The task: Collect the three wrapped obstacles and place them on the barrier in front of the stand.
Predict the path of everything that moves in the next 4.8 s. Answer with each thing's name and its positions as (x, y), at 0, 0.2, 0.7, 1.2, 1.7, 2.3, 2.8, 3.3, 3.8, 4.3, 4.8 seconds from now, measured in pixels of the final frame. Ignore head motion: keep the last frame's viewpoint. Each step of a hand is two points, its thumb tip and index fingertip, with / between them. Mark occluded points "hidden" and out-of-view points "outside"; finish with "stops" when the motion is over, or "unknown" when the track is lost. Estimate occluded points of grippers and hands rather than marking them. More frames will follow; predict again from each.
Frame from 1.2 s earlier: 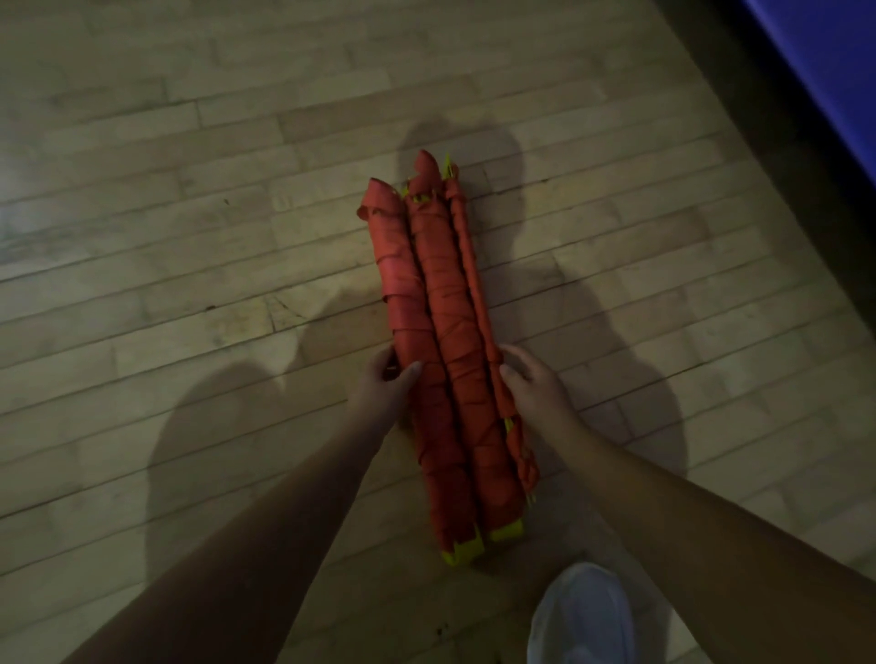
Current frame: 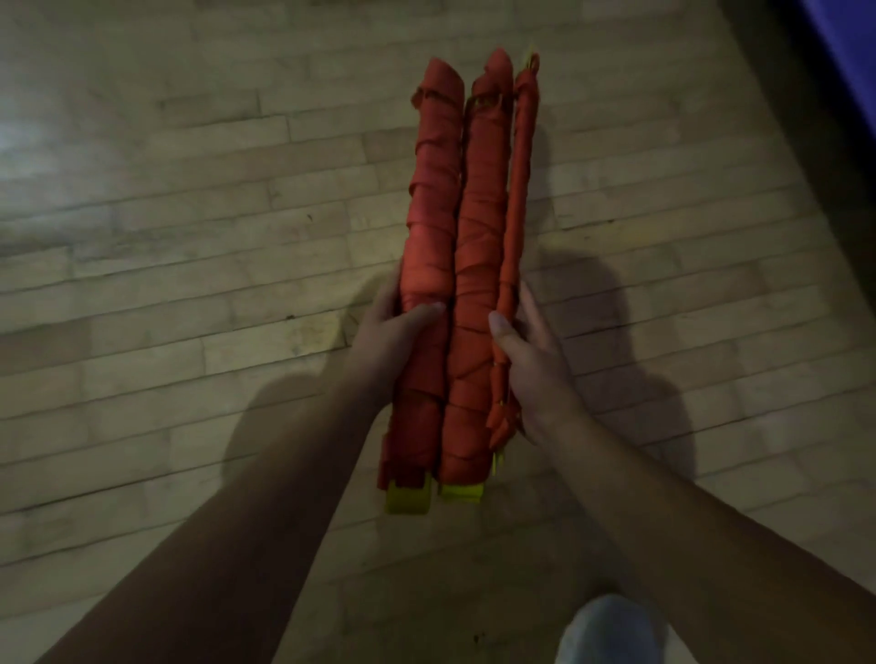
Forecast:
bunch of three red-wrapped yellow slat bundles: (461, 288) (551, 101) hidden hidden hidden hidden hidden hidden hidden hidden hidden
left hand: (446, 313)/(430, 262) (501, 150)/(504, 54) unknown
right hand: (483, 320)/(502, 280) (601, 168)/(628, 100) unknown

